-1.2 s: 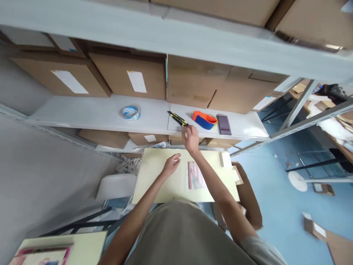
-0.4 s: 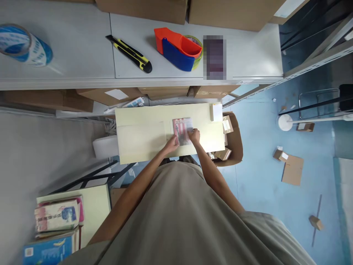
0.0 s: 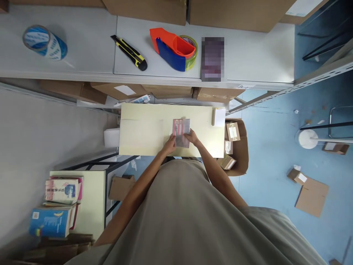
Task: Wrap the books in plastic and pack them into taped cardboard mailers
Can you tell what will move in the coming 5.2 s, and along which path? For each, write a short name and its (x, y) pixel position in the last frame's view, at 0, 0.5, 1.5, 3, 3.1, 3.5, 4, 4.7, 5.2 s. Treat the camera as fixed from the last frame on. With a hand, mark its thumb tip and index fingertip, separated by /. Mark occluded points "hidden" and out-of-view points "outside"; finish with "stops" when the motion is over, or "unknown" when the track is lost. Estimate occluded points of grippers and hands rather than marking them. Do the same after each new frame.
pink book wrapped in plastic: (181, 132) (191, 136) (174, 134) (135, 119) stops
right hand: (183, 134)/(184, 131) (196, 137)/(195, 135) (183, 133)/(186, 125) unknown

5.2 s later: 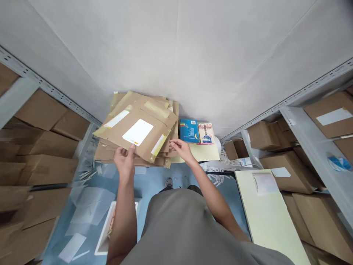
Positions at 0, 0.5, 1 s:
flattened cardboard box with white labels: (138, 127) (226, 142) (319, 228)
left hand: (134, 145)/(128, 146) (194, 146)/(192, 141) (266, 191)/(262, 185)
right hand: (172, 143)/(171, 142) (253, 162)/(255, 159) (310, 262)/(304, 260)

